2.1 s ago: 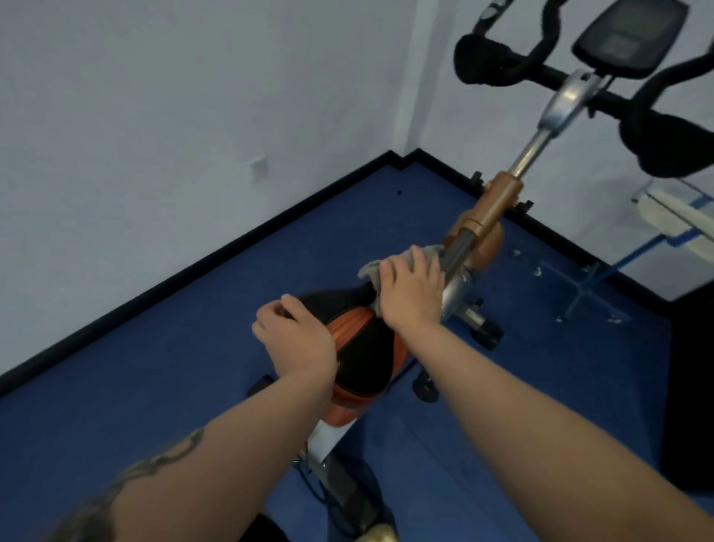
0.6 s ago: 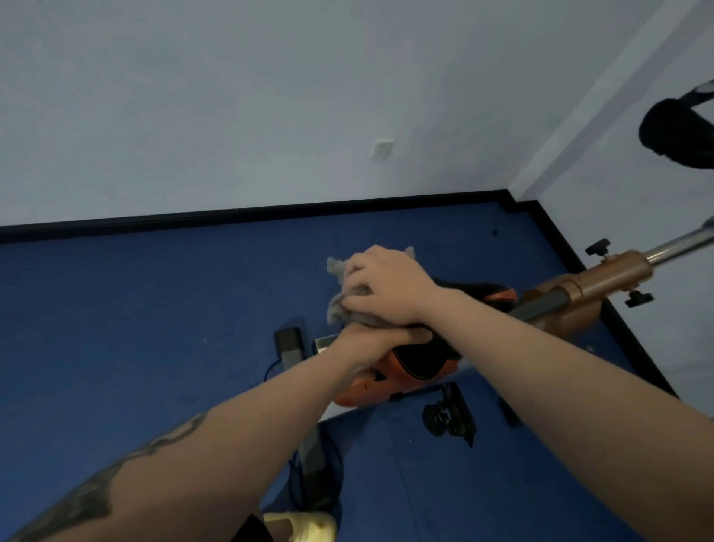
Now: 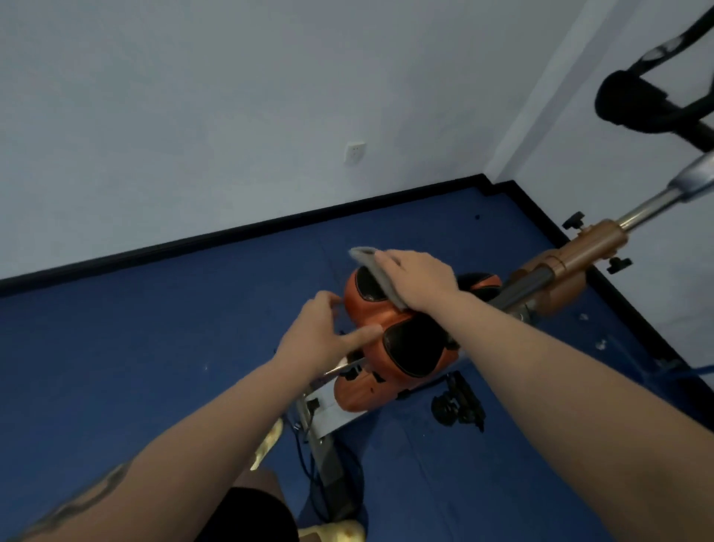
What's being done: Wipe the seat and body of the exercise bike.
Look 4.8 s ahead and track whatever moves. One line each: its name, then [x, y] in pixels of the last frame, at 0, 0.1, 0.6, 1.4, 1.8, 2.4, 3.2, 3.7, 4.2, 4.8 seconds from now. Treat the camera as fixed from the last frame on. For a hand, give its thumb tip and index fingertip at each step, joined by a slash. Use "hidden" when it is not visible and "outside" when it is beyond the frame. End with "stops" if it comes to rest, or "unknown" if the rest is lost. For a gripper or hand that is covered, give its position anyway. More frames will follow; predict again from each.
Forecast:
gray cleaning cloth: [379, 274] [406, 280] [451, 260] [473, 269] [462, 308] [488, 294] [422, 316] [430, 324] [476, 300] [447, 259]
left hand: [382, 324]/[347, 303] [347, 287]/[337, 278] [415, 256]/[416, 263] [415, 262]/[419, 269] [414, 264]/[419, 271] [415, 267]/[420, 270] [414, 266]/[422, 269] [415, 267]/[424, 271] [414, 264]/[420, 268] [399, 255]/[408, 263]
right hand: [377, 252]/[378, 262] [409, 255]/[411, 262] [423, 269]/[421, 272] [455, 269]/[493, 268] [448, 310]/[478, 323] [452, 301]/[500, 308] [387, 307]/[439, 316] [422, 310]/[453, 336] [465, 289]/[476, 318] [432, 261]/[424, 273]

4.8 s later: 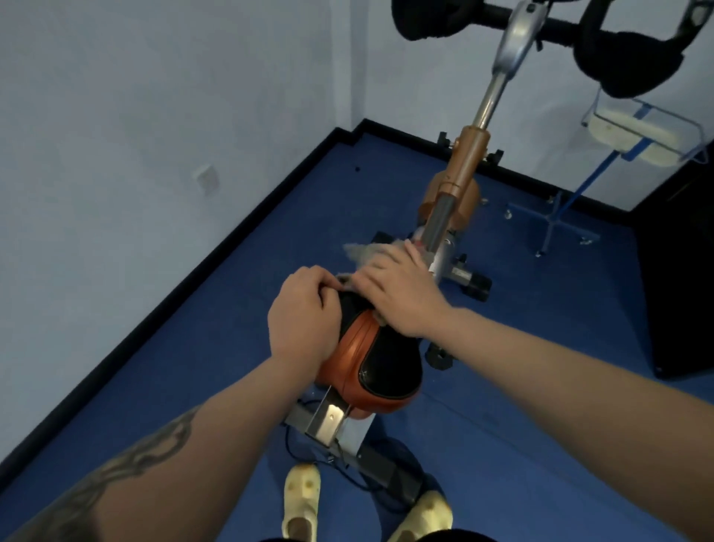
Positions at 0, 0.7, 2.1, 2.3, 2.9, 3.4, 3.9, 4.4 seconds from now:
gray cleaning cloth: [368, 257] [309, 333] [390, 300] [391, 291] [407, 313] [385, 326] [393, 315] [388, 333]
left hand: [324, 286]/[337, 288] [254, 325]/[302, 320] [342, 292]/[351, 301] [345, 293]/[351, 300] [353, 292]/[349, 299] [356, 275]/[347, 292] stops
right hand: [357, 271]/[356, 280] [295, 326]/[287, 311] [358, 328]/[385, 299] [362, 312]/[391, 285] [406, 320]/[434, 314] [365, 344]/[406, 314] [356, 333]/[384, 310] [409, 301]/[423, 310]

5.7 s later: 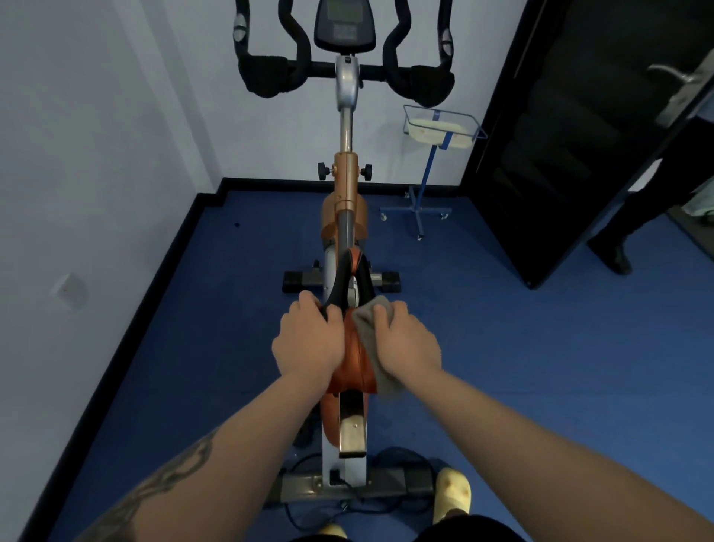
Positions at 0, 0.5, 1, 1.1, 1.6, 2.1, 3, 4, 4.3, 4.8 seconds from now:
gray cleaning cloth: [370, 330] [364, 310] [361, 306] [352, 295] [333, 287] [325, 328] [323, 372] [299, 346] [332, 298] [344, 266]
left hand: [328, 303]/[322, 310] [327, 304]/[321, 311] [327, 298]/[324, 309] [322, 297]/[321, 310] [284, 310]/[296, 314] [378, 321]/[287, 365] [400, 338]/[362, 337] [369, 337]/[284, 394] [311, 305]/[301, 303] [314, 306]/[320, 323]
right hand: [383, 302]/[390, 312] [361, 309]/[384, 295] [357, 306]/[383, 283] [357, 284]/[378, 281] [328, 253]/[329, 260] [320, 310]/[312, 316] [289, 396]/[288, 394] [285, 328]/[290, 330] [317, 274]/[321, 280] [338, 276]/[343, 246]

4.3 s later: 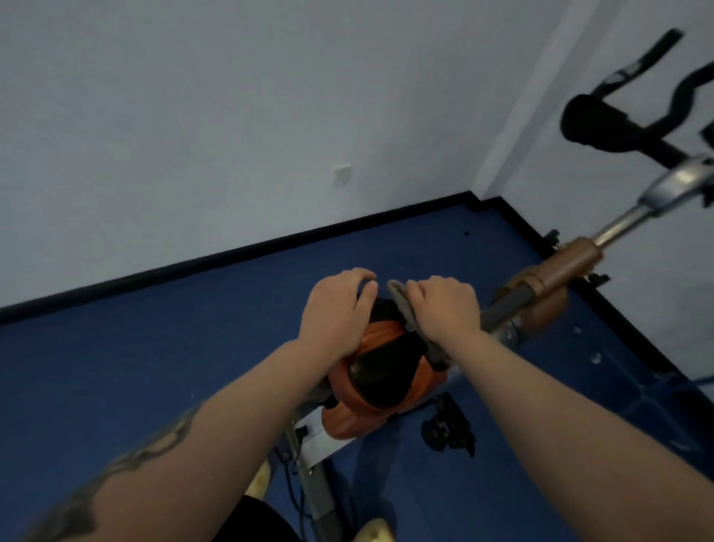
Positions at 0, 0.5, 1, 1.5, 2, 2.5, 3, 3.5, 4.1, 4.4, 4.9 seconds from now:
gray cleaning cloth: [406, 307] [440, 297] [437, 320] [402, 330] [390, 361] [424, 326] [447, 292] [369, 310] [339, 315] [332, 320] [322, 328]
left hand: [372, 279]/[374, 275] [379, 287]/[373, 305] [379, 290]/[391, 291] [372, 290]/[388, 291] [372, 291]/[388, 293] [372, 290]/[387, 291] [362, 284]/[372, 283] [393, 343]/[315, 292] [397, 374]/[341, 344] [400, 373]/[373, 355] [401, 378]/[379, 351]
right hand: [414, 277]/[418, 289] [425, 295]/[461, 286] [436, 317]/[455, 341] [388, 329]/[440, 341] [401, 350]/[422, 367] [435, 317]/[441, 347] [458, 282]/[466, 291] [362, 290]/[364, 287] [317, 286]/[321, 292] [296, 306]/[312, 312] [309, 312]/[305, 305]

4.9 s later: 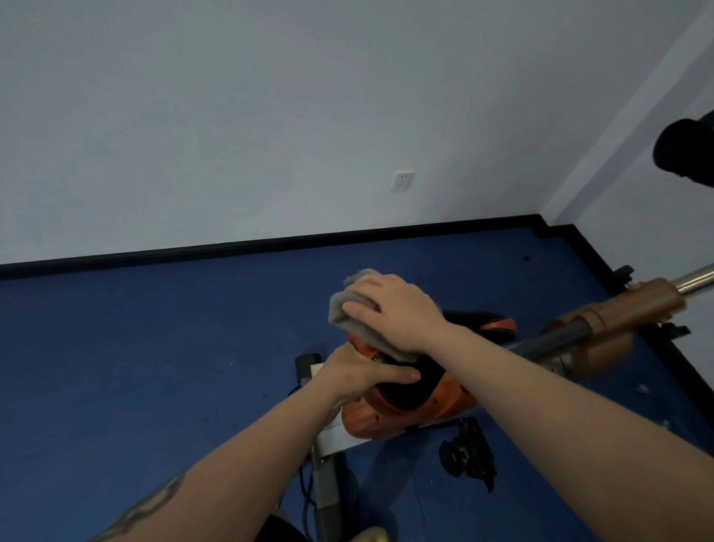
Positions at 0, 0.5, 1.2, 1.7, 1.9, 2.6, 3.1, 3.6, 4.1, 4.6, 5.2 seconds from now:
gray cleaning cloth: [355, 318] [454, 320] [465, 325] [477, 308] [485, 303] [493, 306] [449, 335] [433, 351] [428, 348] [475, 323] [427, 315]
left hand: [423, 381]/[406, 353] [420, 314]/[404, 281] [410, 292]/[402, 287] [407, 291]/[404, 293] [408, 290]/[408, 293] [408, 290]/[411, 295] [404, 289]/[414, 291] [405, 288]/[416, 291] [403, 287]/[413, 291] [398, 284]/[409, 288] [434, 364]/[348, 286]
right hand: [344, 299]/[343, 293] [458, 288]/[455, 307] [478, 296]/[476, 315] [460, 305]/[499, 302] [497, 300]/[525, 312] [500, 303]/[529, 321] [437, 334]/[490, 342] [438, 346]/[466, 351] [421, 340]/[459, 358] [474, 319]/[519, 340] [427, 296]/[435, 304]

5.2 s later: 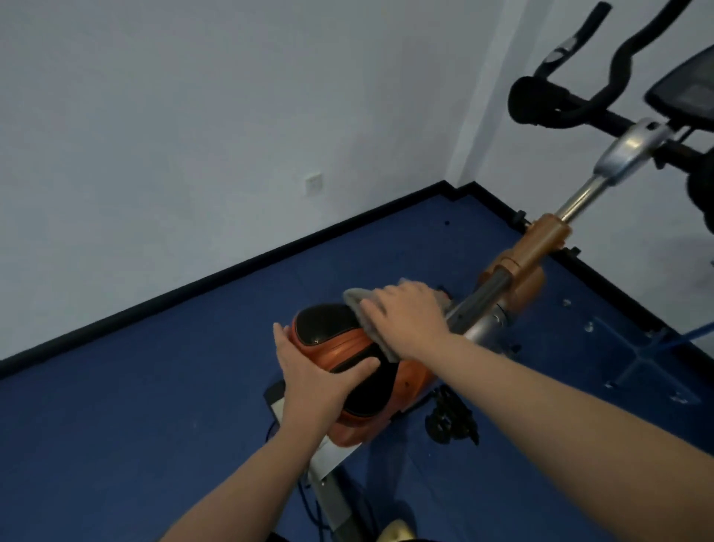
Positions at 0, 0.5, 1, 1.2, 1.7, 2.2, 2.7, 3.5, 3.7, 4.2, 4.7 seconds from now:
gray cleaning cloth: [368, 315] [346, 323] [299, 332] [296, 342] [293, 340] [296, 331] [306, 321] [379, 304] [406, 288] [420, 304] [417, 310]
left hand: [384, 364]/[282, 315] [375, 369]/[307, 350] [375, 375]/[351, 376] [375, 374]/[351, 373] [373, 377]/[351, 368] [374, 376]/[352, 368] [367, 379]/[301, 347] [352, 293]/[348, 303] [351, 293]/[348, 305] [349, 293]/[349, 305] [345, 295]/[358, 297]
right hand: [362, 298]/[373, 301] [324, 300]/[323, 292] [277, 327]/[286, 330] [278, 343]/[289, 341] [279, 336]/[285, 332] [276, 325]/[283, 326] [292, 305]/[302, 305] [378, 295]/[387, 307] [412, 285]/[430, 283] [413, 301]/[456, 313] [412, 316]/[458, 320]

